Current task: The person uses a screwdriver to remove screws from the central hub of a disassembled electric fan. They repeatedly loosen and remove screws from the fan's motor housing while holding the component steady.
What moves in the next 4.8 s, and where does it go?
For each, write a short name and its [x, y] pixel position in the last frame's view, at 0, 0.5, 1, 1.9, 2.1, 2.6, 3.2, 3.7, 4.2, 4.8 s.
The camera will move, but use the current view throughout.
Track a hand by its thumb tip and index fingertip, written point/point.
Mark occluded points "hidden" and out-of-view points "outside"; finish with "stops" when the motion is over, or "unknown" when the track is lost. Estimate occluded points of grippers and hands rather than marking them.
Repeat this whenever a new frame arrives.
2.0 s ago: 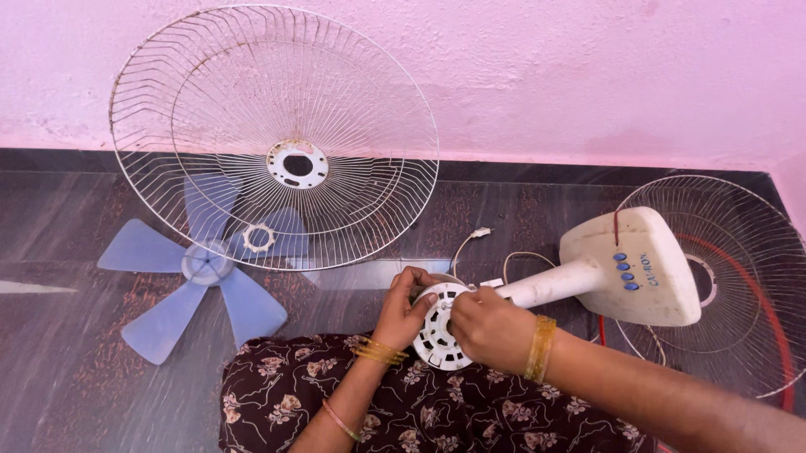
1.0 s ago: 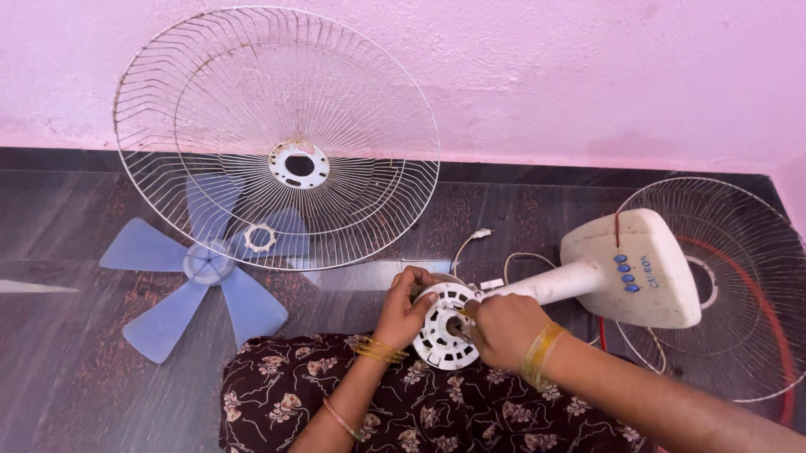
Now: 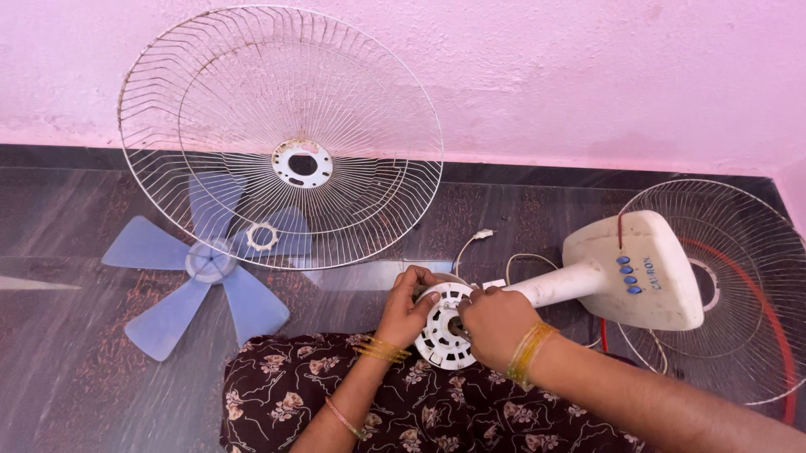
yellow-handled screwdriver: [467, 311] [470, 310] [471, 310] [471, 308] [471, 307] [471, 308] [471, 309] [471, 309] [463, 296] [455, 282]
right hand: [479, 332]/[475, 318] [484, 330]/[479, 316] [482, 327]/[478, 316] [475, 337]/[479, 321] [484, 330]/[481, 314] [478, 335]/[484, 323] [484, 326]/[476, 316] [486, 329]/[487, 317] [473, 326]/[476, 314] [460, 303]/[452, 280]

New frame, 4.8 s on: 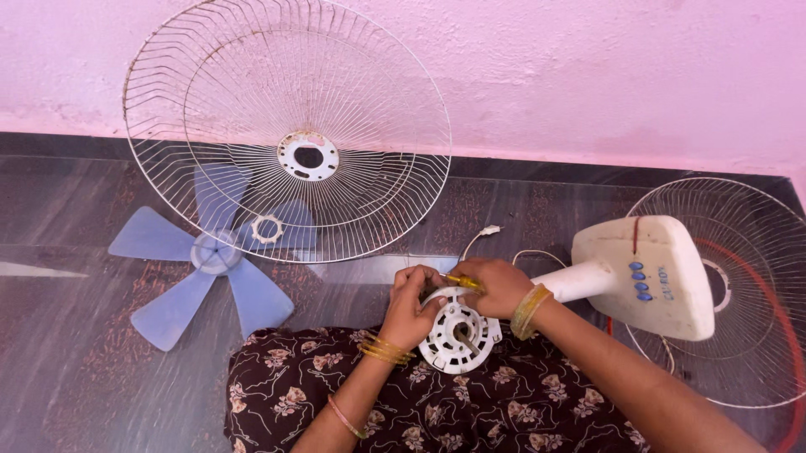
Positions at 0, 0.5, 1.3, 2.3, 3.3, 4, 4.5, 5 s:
yellow-handled screwdriver: [460, 281] [461, 287] [469, 304] [468, 278] [486, 331] [482, 327] stops
left hand: [443, 300]/[437, 282] [435, 301]/[444, 286] [428, 308]/[433, 295] [450, 329]/[425, 295] [436, 333]/[426, 292] stops
right hand: [465, 302]/[457, 279] [465, 311]/[455, 287] [473, 332]/[460, 310] [469, 304]/[457, 287] [500, 345]/[489, 328] [495, 340]/[484, 319] [491, 340]/[481, 320] [489, 350]/[476, 333]

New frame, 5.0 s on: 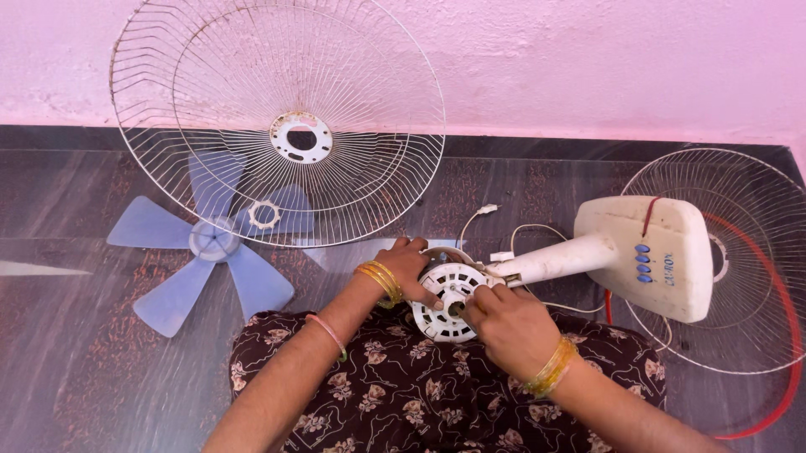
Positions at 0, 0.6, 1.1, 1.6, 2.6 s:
yellow-handled screwdriver: [474, 301] [487, 326] [499, 348] [471, 377] [471, 377]
right hand: [487, 326]/[474, 310] [485, 320]/[477, 301] [500, 357]/[490, 338] [472, 352]/[473, 350] [460, 299]/[450, 293]

